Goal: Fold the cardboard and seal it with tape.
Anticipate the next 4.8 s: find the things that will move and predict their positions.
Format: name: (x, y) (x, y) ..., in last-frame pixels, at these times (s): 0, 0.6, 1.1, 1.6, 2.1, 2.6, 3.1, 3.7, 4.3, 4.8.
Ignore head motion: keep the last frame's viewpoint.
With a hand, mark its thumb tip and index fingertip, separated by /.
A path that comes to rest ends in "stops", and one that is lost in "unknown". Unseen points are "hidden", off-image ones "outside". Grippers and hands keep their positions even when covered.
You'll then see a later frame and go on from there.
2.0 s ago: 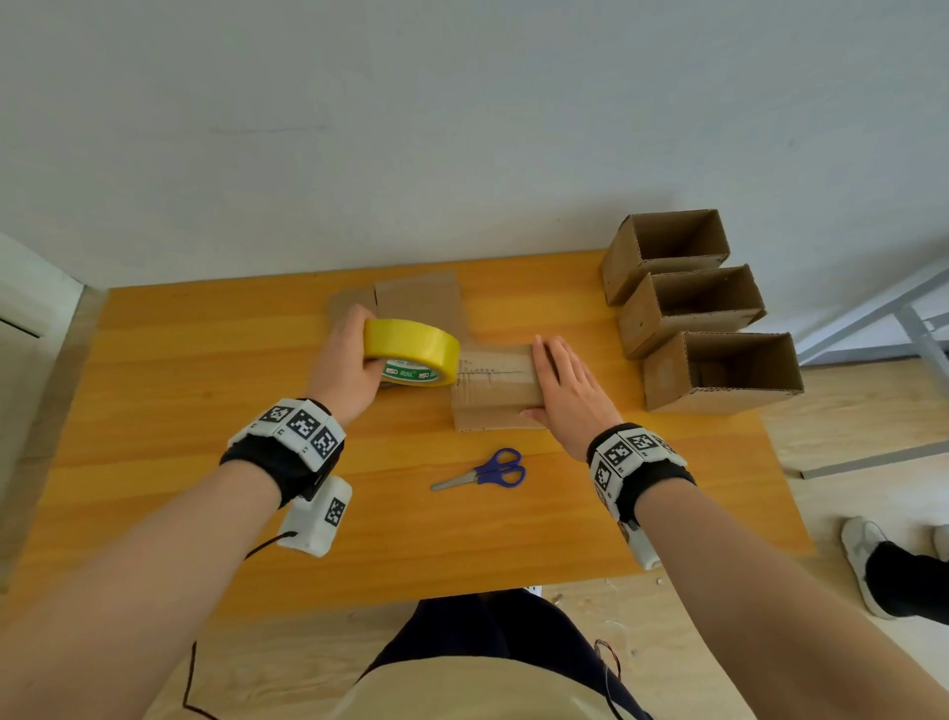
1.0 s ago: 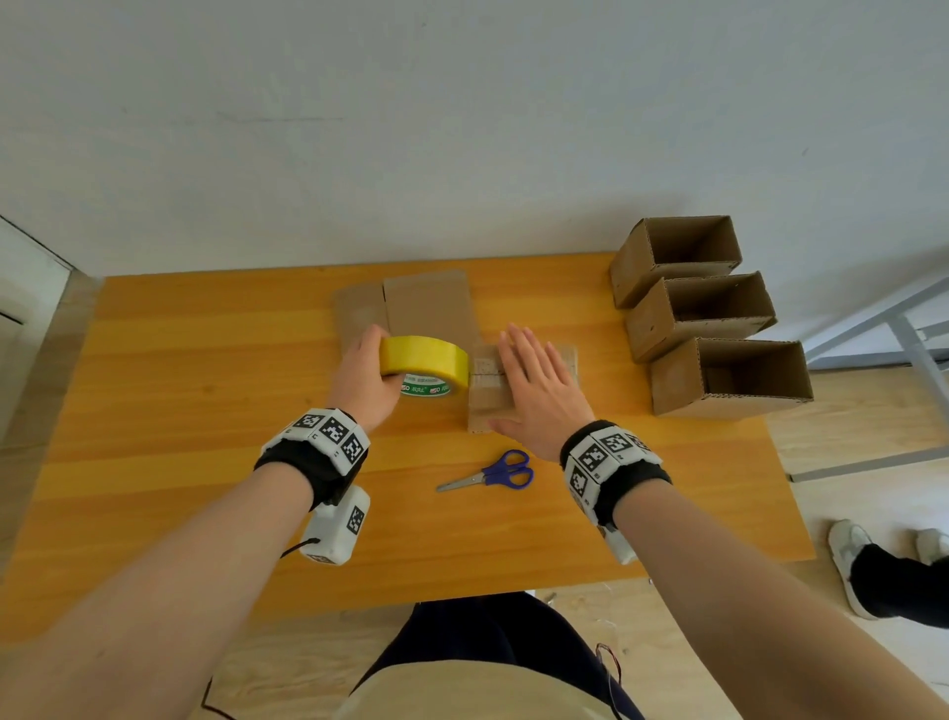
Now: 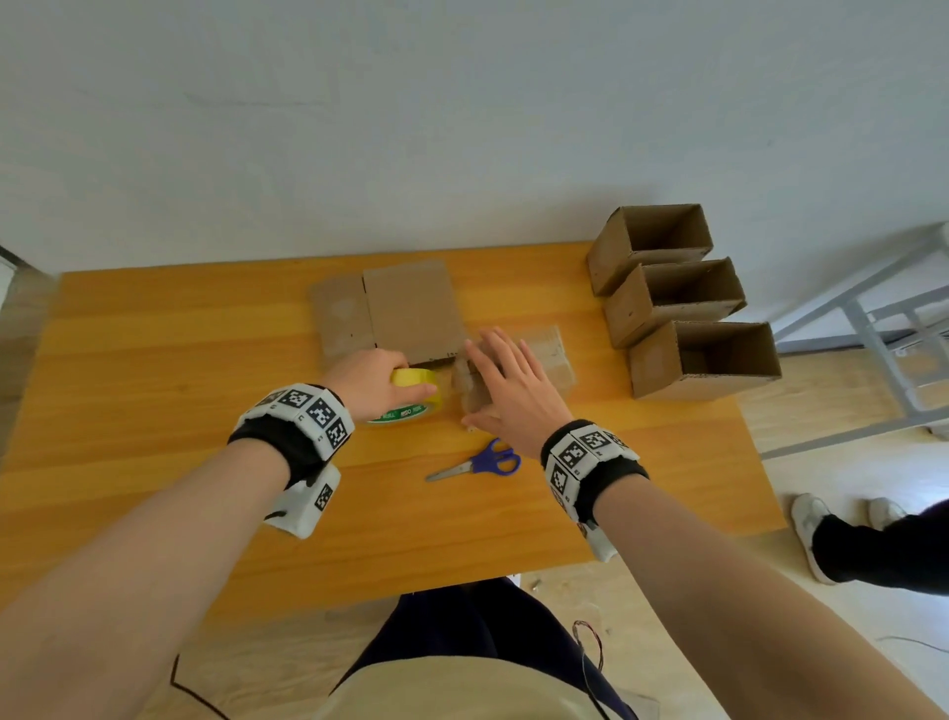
yellow tape roll: (405, 395) (398, 401) (392, 408) (388, 415) (381, 415) (381, 416) (383, 419) (387, 417) (381, 413) (377, 403)
blue-handled scissors: (479, 463) (476, 463) (479, 466) (477, 481) (458, 453) (454, 436) (454, 436) (453, 438) (457, 431) (455, 429)
small cardboard box with handwriting: (516, 368) (497, 378) stops
left hand: (438, 387)/(405, 387) (436, 387)/(424, 372) (427, 396)/(432, 376) (426, 401)/(429, 382) (421, 395)/(421, 384) (425, 397)/(424, 386) (425, 398)/(425, 386) (427, 400)/(430, 388) (422, 396)/(421, 385) (419, 395)/(419, 381)
right hand: (464, 415)/(471, 346) (507, 457)/(496, 442) (508, 460)/(503, 448) (493, 507)/(496, 504) (453, 464)/(452, 488) (449, 447)/(446, 473) (449, 449)/(446, 474) (451, 438)/(449, 477) (454, 436)/(455, 466) (455, 438)/(462, 462)

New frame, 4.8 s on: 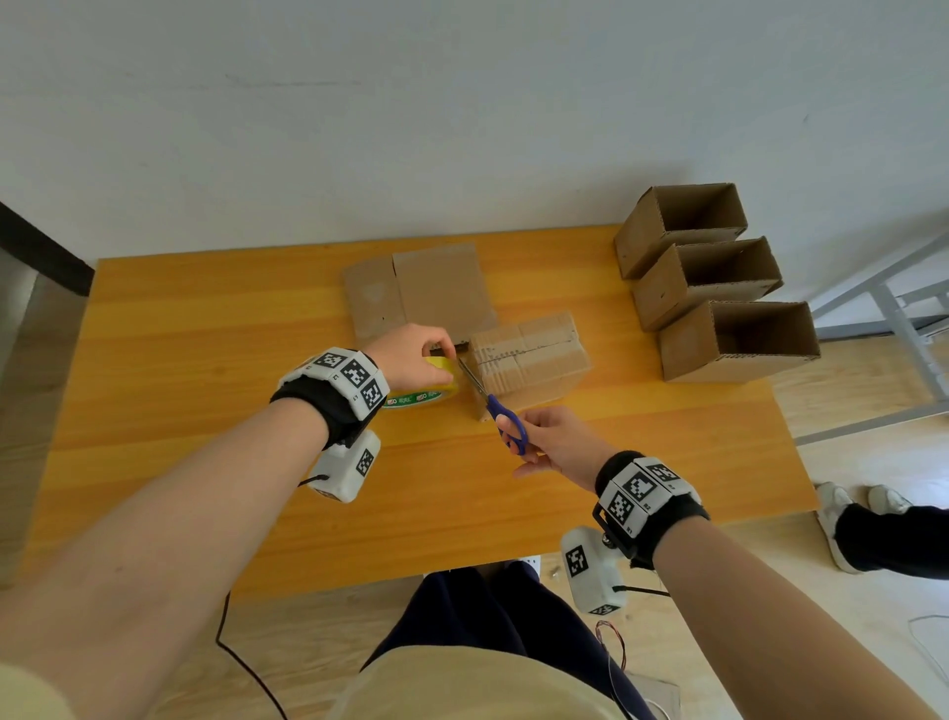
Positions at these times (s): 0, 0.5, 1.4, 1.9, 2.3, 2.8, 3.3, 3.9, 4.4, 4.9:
yellow tape roll: (417, 382) (405, 367) (413, 379) (409, 407) stops
blue-handled scissors: (494, 407) (515, 402) (504, 403) (505, 411) (510, 414) (508, 417) (511, 433) (505, 433) (501, 428) (513, 433)
small cardboard box with handwriting: (526, 364) (526, 364) (526, 364) (526, 364) (526, 364) (526, 364) (533, 337) (534, 344) stops
left hand: (455, 374)/(454, 362) (423, 370)/(428, 359) (429, 378)/(421, 371) (443, 430)/(430, 404) (449, 418)/(435, 402) (433, 366)/(481, 330) (475, 342)/(485, 329) (493, 377)/(492, 310) (480, 356)/(478, 306) (517, 372)/(505, 325)
right hand: (494, 416)/(501, 439) (510, 415)/(521, 435) (498, 421)/(511, 435) (496, 424)/(508, 437) (501, 426)/(515, 434) (498, 432)/(522, 438) (521, 451)/(541, 448) (531, 437)/(530, 433) (514, 406)/(517, 410) (519, 367)/(519, 328)

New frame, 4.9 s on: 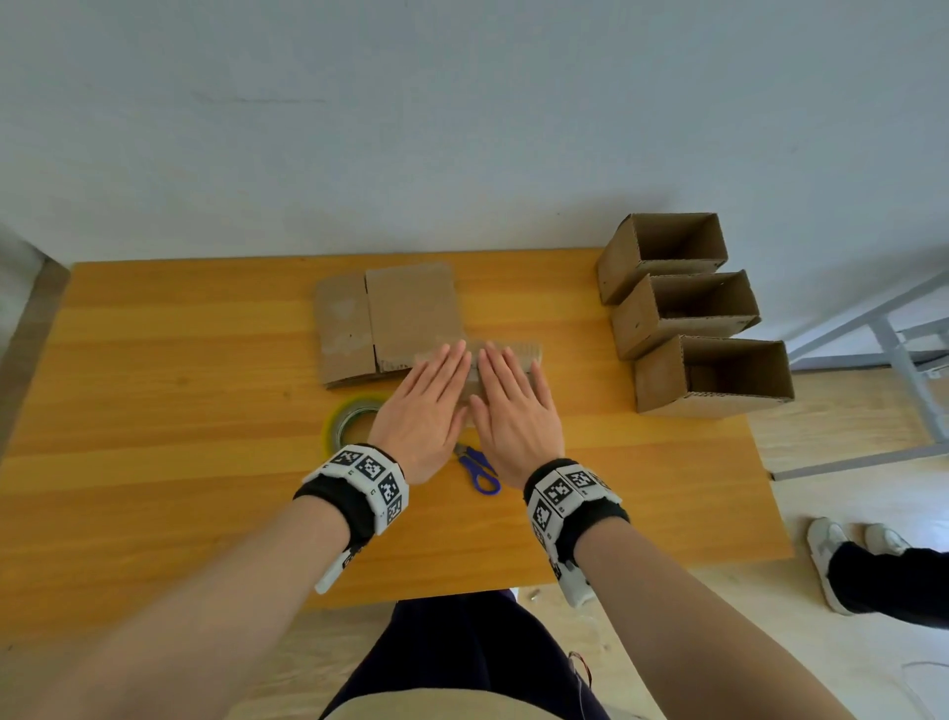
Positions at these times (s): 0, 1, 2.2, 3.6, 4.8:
small cardboard box with handwriting: (483, 379) (487, 379) (483, 382) (529, 332) (543, 260)
left hand: (472, 403)/(466, 351) (466, 362)/(430, 337) (426, 351)/(452, 367) (477, 283)/(482, 294) (511, 264)/(503, 229)
right hand: (475, 396)/(481, 355) (502, 372)/(548, 342) (549, 356)/(533, 358) (590, 344)/(597, 324) (601, 250)/(603, 233)

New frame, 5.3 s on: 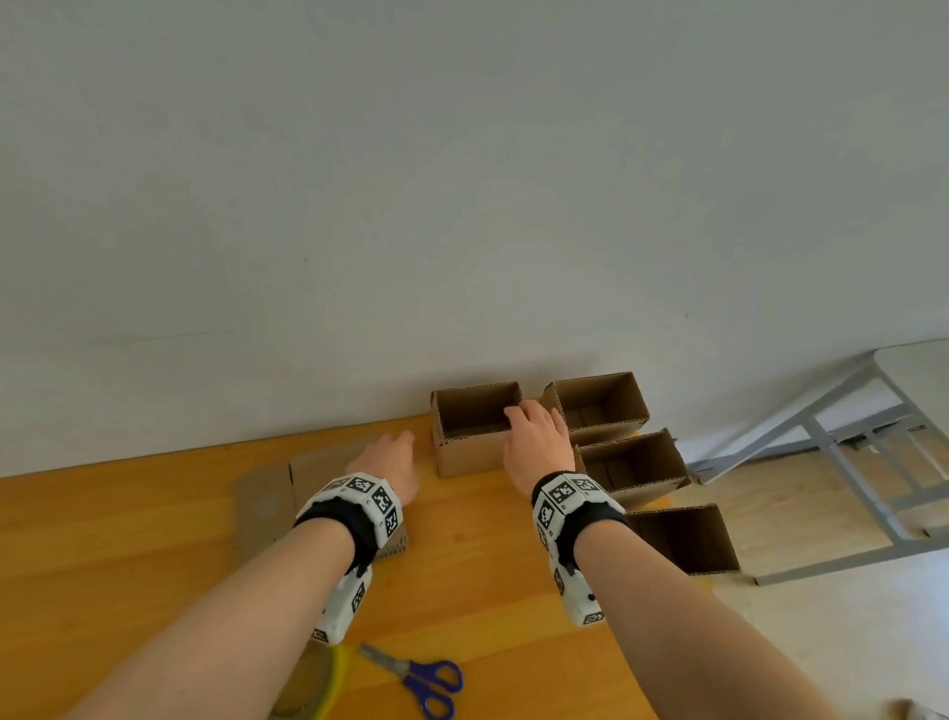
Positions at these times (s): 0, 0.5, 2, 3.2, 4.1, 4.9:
foldable cardboard box blank: (311, 500) (331, 506) (350, 503) (462, 544) (454, 546) (443, 562)
left hand: (403, 468)/(411, 436) (298, 528)/(304, 519) (264, 556)/(237, 530) (372, 568)/(366, 547) (381, 546)/(393, 543) (393, 583)/(382, 547)
right hand: (509, 430)/(505, 398) (423, 476)/(413, 453) (375, 508)/(409, 472) (523, 574)/(530, 545) (515, 587)/(502, 565) (487, 582)/(490, 556)

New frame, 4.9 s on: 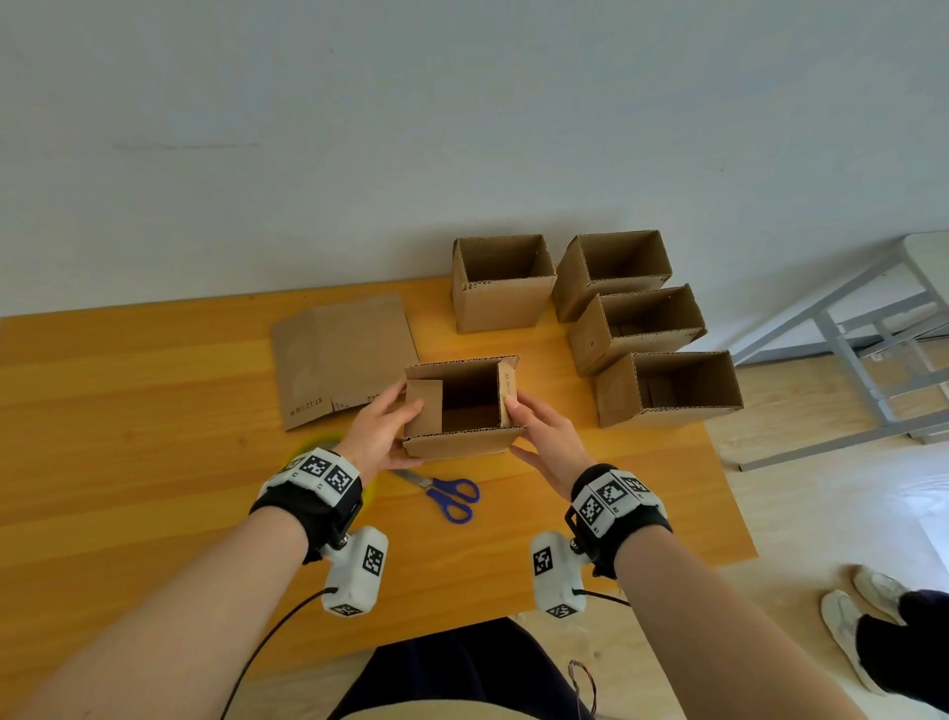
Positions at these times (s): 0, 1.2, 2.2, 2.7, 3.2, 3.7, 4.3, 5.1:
yellow tape roll: (328, 466) (328, 466) (328, 466) (328, 466) (329, 479) (350, 438) (390, 397) (408, 394)
left hand: (421, 403)/(408, 378) (408, 410)/(437, 400) (431, 411)/(434, 369) (411, 462)/(388, 401) (348, 523)/(353, 487) (358, 452)/(365, 416) (413, 391)/(418, 364) (445, 387)/(441, 359)
right hand: (508, 402)/(509, 389) (509, 412)/(496, 386) (481, 407)/(475, 369) (457, 429)/(441, 384) (463, 429)/(445, 386) (470, 427)/(443, 382) (458, 410)/(441, 381) (453, 381)/(450, 384)

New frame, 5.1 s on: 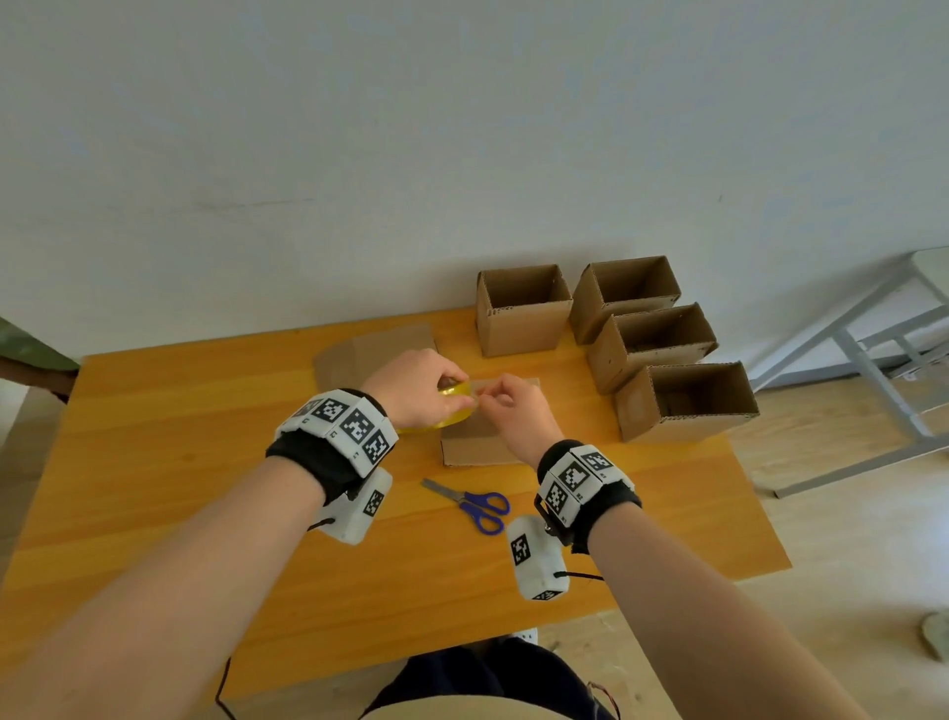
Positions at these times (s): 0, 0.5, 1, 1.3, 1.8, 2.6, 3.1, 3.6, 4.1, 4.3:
yellow tape roll: (443, 405) (448, 401) (457, 394) (459, 389) (460, 374) (464, 367) (472, 372) (482, 376) stops
left hand: (477, 397)/(471, 374) (492, 394)/(491, 373) (508, 401)/(499, 364) (490, 394)/(477, 358) (437, 380)/(443, 352) (439, 373)/(434, 372) (452, 377)/(454, 379) (462, 388)/(465, 383) stops
right hand: (482, 394)/(480, 398) (487, 394)/(494, 405) (497, 390)/(511, 397) (501, 399)/(502, 393) (514, 394)/(516, 395) (513, 391)/(520, 396) (525, 390)/(527, 395) (564, 398)/(564, 399) (563, 406)/(556, 409) (556, 404)/(551, 411)

